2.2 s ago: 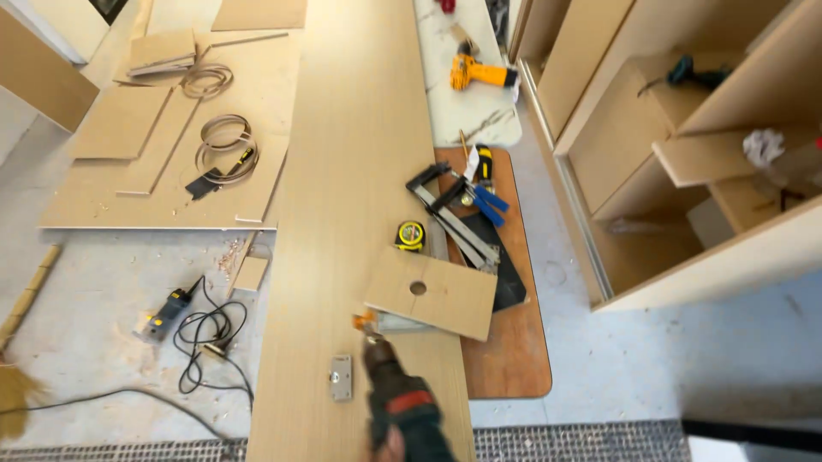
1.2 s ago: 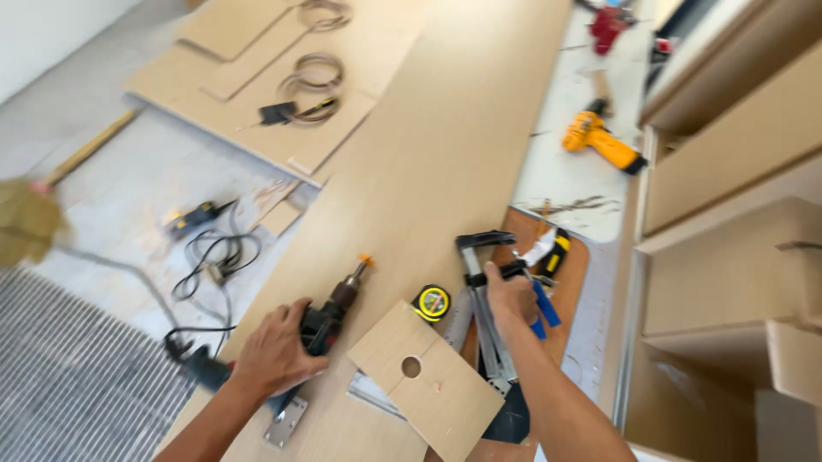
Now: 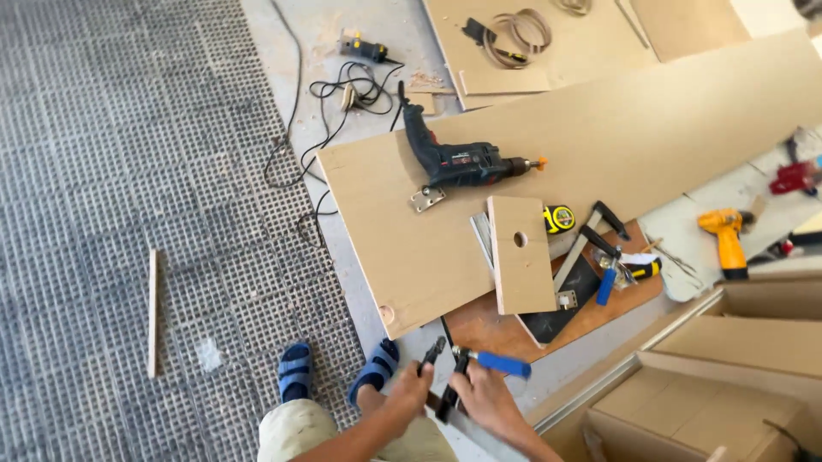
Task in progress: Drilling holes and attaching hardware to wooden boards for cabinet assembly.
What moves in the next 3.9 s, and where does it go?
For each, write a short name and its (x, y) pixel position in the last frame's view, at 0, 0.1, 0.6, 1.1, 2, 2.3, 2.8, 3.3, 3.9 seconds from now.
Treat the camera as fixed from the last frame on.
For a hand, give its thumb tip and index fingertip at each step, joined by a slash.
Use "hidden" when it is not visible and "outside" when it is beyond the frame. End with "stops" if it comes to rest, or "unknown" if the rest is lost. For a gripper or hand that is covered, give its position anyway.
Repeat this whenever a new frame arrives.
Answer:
bar clamp with blue handle: (459, 377) (452, 368) (492, 350) (531, 341) (523, 327) (519, 326) (526, 319) (479, 309) (492, 304)
left hand: (430, 365)/(424, 373) (423, 353)/(422, 364) (462, 334)/(464, 325) (512, 326)/(484, 309) (515, 317)/(486, 304) (514, 314)/(491, 302) (518, 317)/(495, 305) (497, 325)/(473, 308) (451, 308)/(454, 297)
right hand: (456, 376)/(462, 377) (452, 359)/(460, 364) (461, 325)/(470, 334) (534, 300)/(523, 281) (528, 283)/(533, 279) (522, 279)/(533, 281) (525, 293)/(536, 279) (518, 298)/(525, 290) (523, 321)/(523, 315)

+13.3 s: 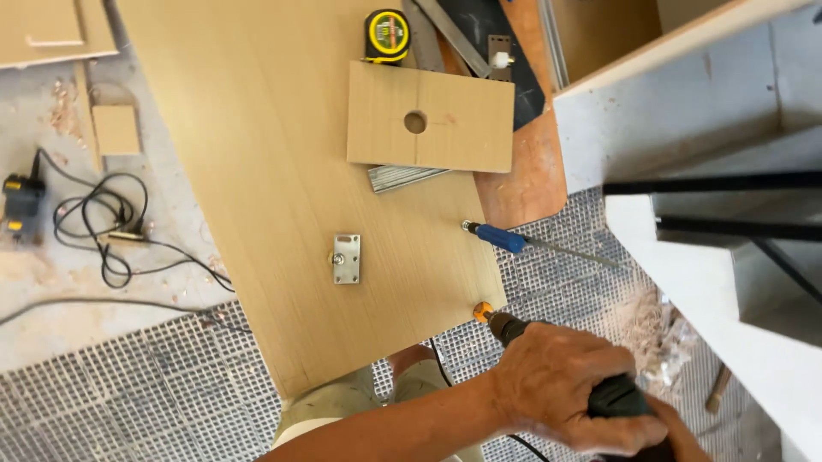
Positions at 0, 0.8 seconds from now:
left hand: (652, 445)/(596, 397) (632, 442)/(589, 396)
right hand: (640, 460)/(655, 421) (584, 446)/(619, 401)

